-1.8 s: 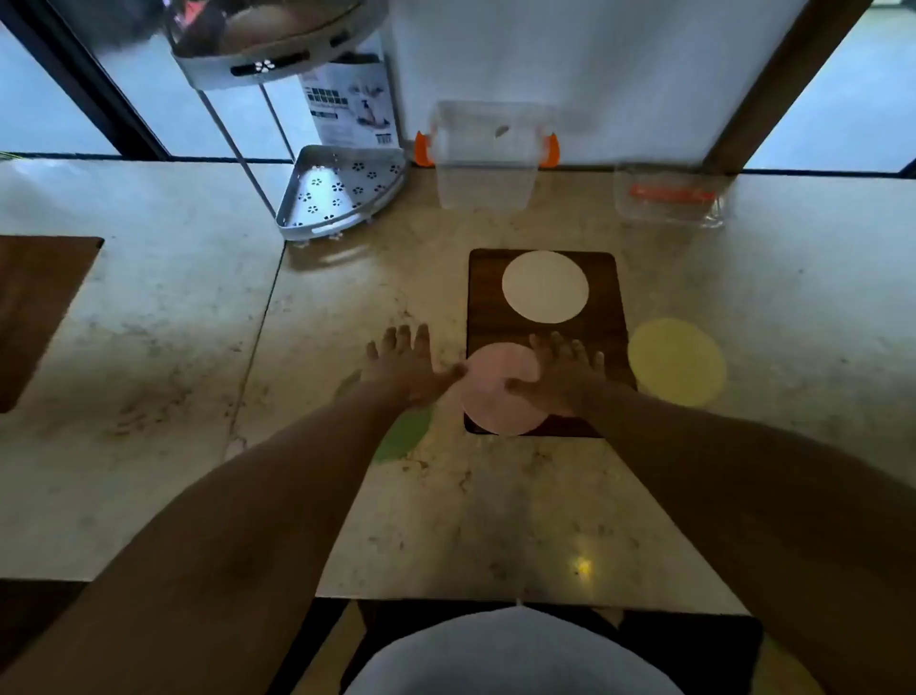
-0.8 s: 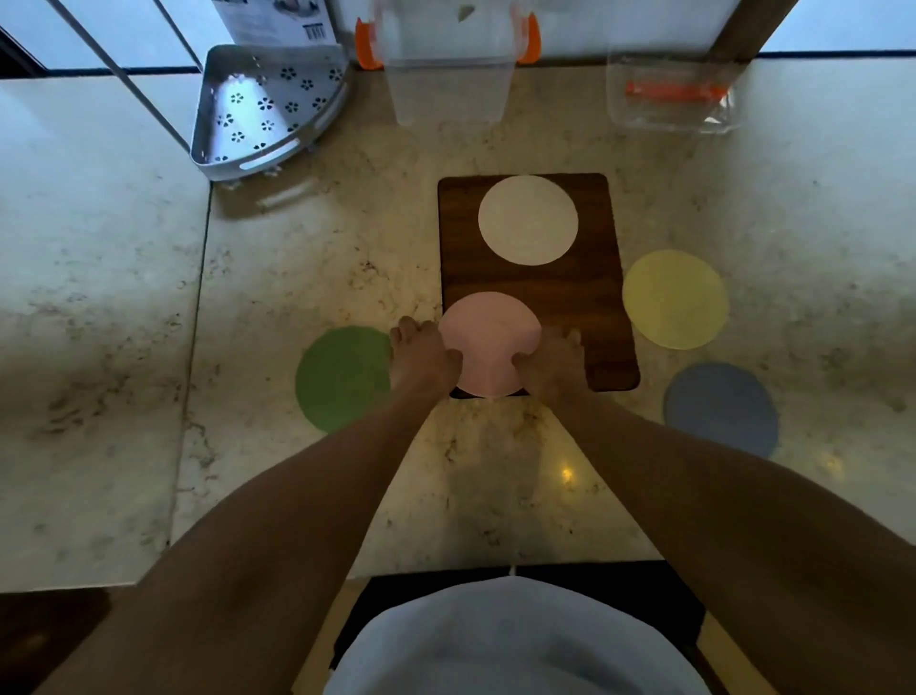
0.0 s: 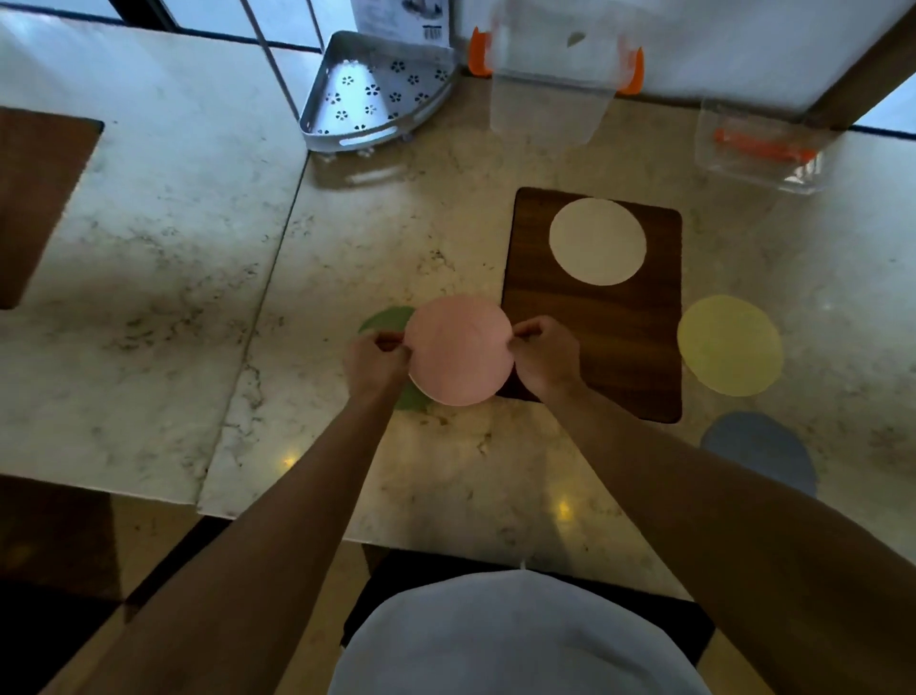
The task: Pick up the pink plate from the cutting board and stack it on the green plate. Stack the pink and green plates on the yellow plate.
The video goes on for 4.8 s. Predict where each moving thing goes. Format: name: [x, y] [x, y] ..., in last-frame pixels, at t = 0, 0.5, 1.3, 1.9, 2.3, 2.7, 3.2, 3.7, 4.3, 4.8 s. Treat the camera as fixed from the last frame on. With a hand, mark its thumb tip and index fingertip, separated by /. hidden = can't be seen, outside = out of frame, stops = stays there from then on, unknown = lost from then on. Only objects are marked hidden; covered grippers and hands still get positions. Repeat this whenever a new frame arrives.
plain pink plate: [459, 350] [395, 359] [398, 357] [400, 357] [398, 359] [455, 361] [707, 421] [765, 470] stops
left hand: [410, 348]/[408, 340] [346, 367]/[343, 358] [349, 363]/[352, 360] [348, 371]/[348, 380] [362, 350]/[345, 348] [429, 345]/[426, 344] [670, 386]/[664, 384] [717, 435]/[722, 436] [727, 437]/[720, 439] [726, 443]/[716, 441]
right hand: [513, 337]/[513, 331] [451, 337]/[450, 330] [458, 338]/[454, 332] [452, 337]/[449, 349] [448, 345]/[449, 354] [509, 348]/[502, 353] [765, 433]/[755, 433] [821, 492]/[812, 487] [833, 489]/[826, 485] [830, 488]/[820, 500]

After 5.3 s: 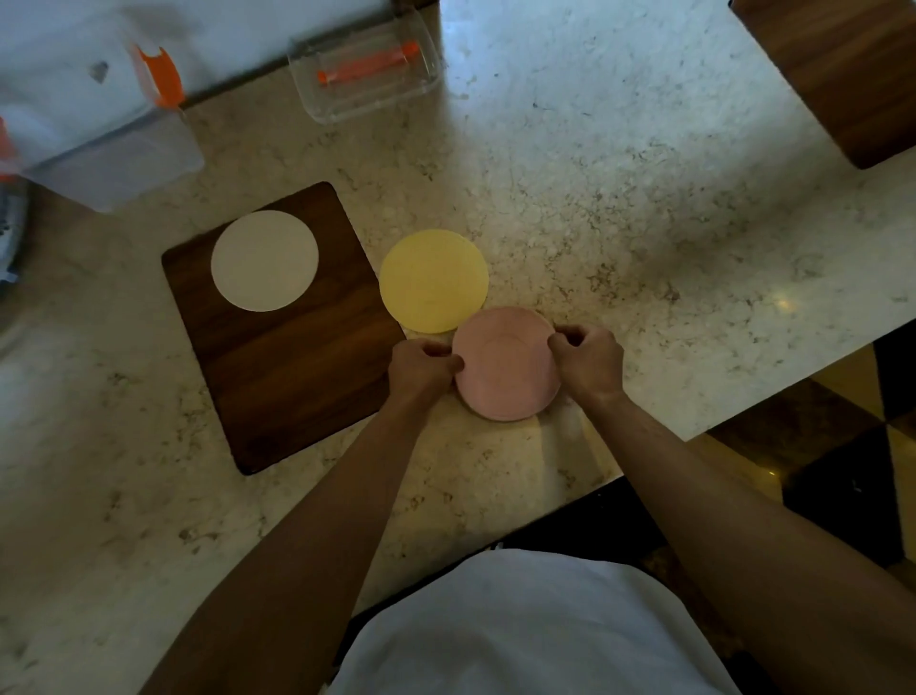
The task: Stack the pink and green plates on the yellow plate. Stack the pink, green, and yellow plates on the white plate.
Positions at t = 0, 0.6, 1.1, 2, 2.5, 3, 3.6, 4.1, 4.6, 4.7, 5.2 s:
plain pink plate: [507, 363] [436, 283] [431, 280] [433, 280] [371, 282] [254, 251] [261, 258] [264, 261] stops
left hand: [459, 359]/[451, 351] [386, 286]/[380, 281] [380, 282]/[373, 275] [386, 277]/[375, 279] [323, 277]/[319, 281] [198, 261]/[198, 260] [210, 270]/[199, 270] [210, 277]/[213, 278] [210, 279]/[214, 278] [212, 280]/[214, 279] [224, 277]/[221, 282]
right hand: [551, 331]/[549, 325] [482, 251]/[478, 251] [477, 250]/[475, 248] [467, 258]/[485, 251] [408, 252]/[408, 246] [294, 215]/[293, 210] [308, 231]/[307, 238] [310, 232]/[300, 237] [311, 236]/[304, 239] [313, 237]/[305, 241] [308, 239]/[310, 247]

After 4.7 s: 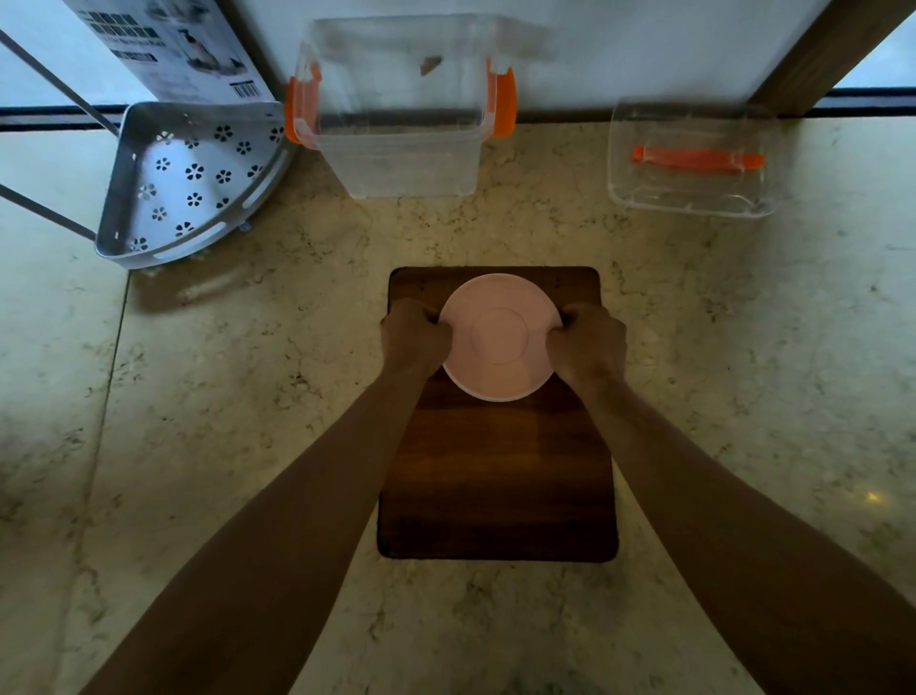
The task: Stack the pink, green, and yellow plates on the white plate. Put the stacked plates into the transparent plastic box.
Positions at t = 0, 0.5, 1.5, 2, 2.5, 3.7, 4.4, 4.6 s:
plain pink plate: [501, 337] [502, 337] [434, 390] [338, 352] [364, 163] [393, 56] stops
left hand: [437, 326]/[444, 332] [451, 330]/[442, 329] [386, 342]/[374, 365] [291, 298]/[287, 312] [318, 129]/[309, 134] [339, 62]/[338, 36] [341, 56]/[332, 30] [338, 54]/[327, 23]
right hand: [564, 333]/[550, 329] [558, 333]/[556, 341] [489, 360]/[496, 367] [412, 305]/[415, 316] [446, 126]/[454, 151] [455, 61]/[461, 46] [456, 46]/[469, 42] [454, 40]/[471, 28]

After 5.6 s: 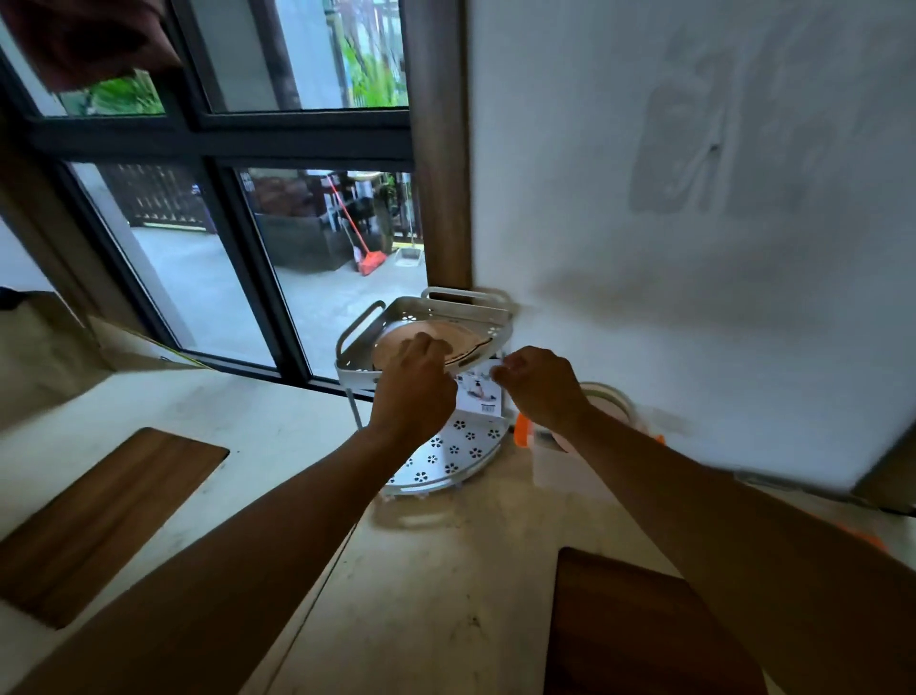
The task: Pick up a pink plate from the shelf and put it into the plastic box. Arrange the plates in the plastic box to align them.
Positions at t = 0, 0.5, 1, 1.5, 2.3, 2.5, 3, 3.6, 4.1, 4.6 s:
pink and dark lettered plates with hanging loops: [429, 344] [427, 344] [442, 343] [472, 308] [584, 432] [588, 452] [590, 506] [597, 389] [581, 429] [581, 430]
left hand: [445, 376]/[447, 348] [425, 364]/[428, 359] [418, 354]/[426, 355] [467, 348]/[462, 341] [575, 376]/[581, 360] [587, 395]/[594, 386] [590, 460]/[587, 462] [592, 341]/[592, 341] [577, 387]/[576, 385] [589, 385]/[584, 380]
right hand: [493, 366]/[502, 383] [445, 346]/[449, 363] [444, 336]/[442, 349] [465, 321]/[459, 318] [639, 404]/[614, 377] [641, 424]/[613, 393] [625, 474]/[610, 452] [631, 355]/[620, 336] [608, 401]/[598, 382] [610, 400]/[609, 384]

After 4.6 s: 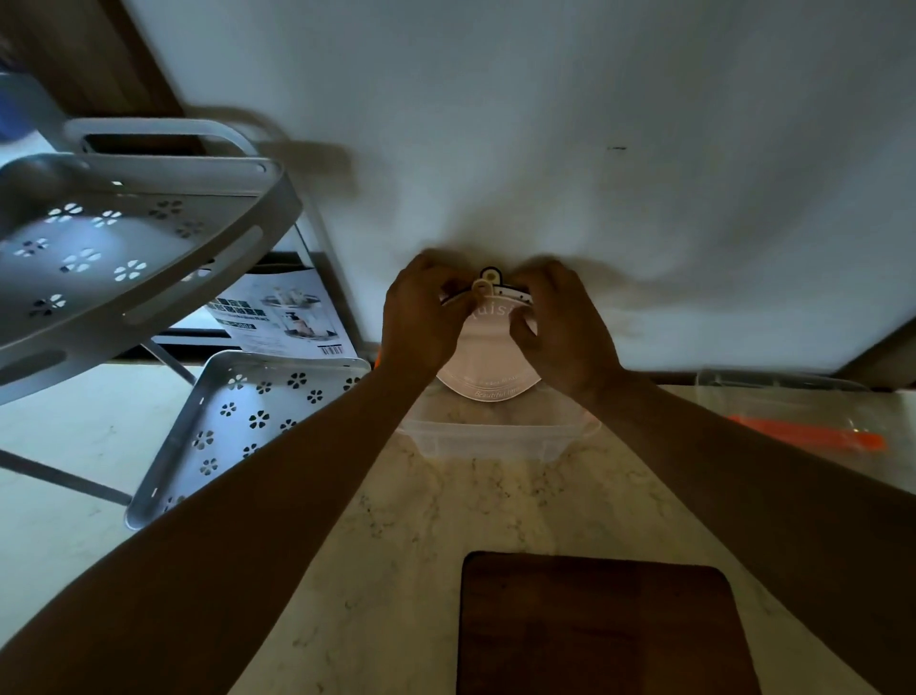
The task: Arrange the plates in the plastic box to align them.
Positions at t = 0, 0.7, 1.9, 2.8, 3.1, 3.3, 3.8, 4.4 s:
left hand: [484, 291]/[474, 282] [489, 286]/[483, 282] [451, 315]/[447, 306] [454, 336]/[452, 308] [449, 319]/[448, 297] [448, 324]/[442, 313] [448, 327]/[442, 320] [460, 342]/[461, 308]
right hand: [521, 312]/[517, 283] [519, 309]/[518, 292] [521, 330]/[536, 314] [528, 339]/[531, 312] [528, 317]/[534, 292] [529, 320]/[537, 307] [524, 327]/[532, 310] [527, 338]/[528, 316]

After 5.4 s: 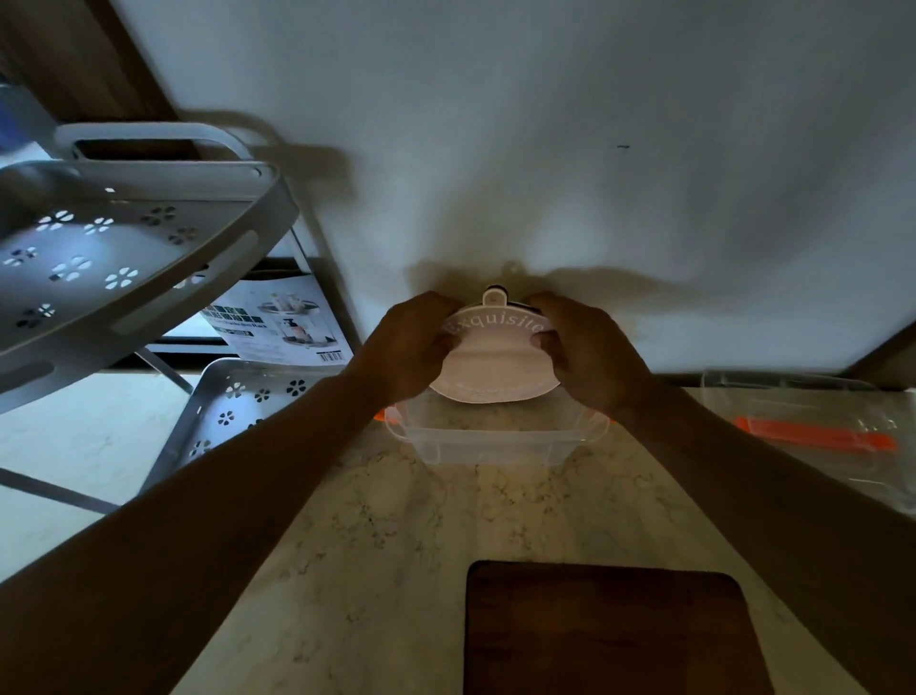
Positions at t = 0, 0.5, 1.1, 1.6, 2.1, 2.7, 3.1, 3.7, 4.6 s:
left hand: [453, 334]/[463, 308] [446, 325]/[456, 303] [457, 328]/[457, 318] [456, 318]/[453, 312] [452, 310]/[453, 305] [458, 324]/[453, 311] stops
right hand: [536, 332]/[524, 301] [537, 328]/[518, 298] [541, 332]/[539, 310] [538, 320]/[533, 299] [542, 314]/[542, 305] [530, 335]/[536, 316] [531, 334]/[537, 318] [533, 336]/[537, 321] [535, 327]/[543, 315]

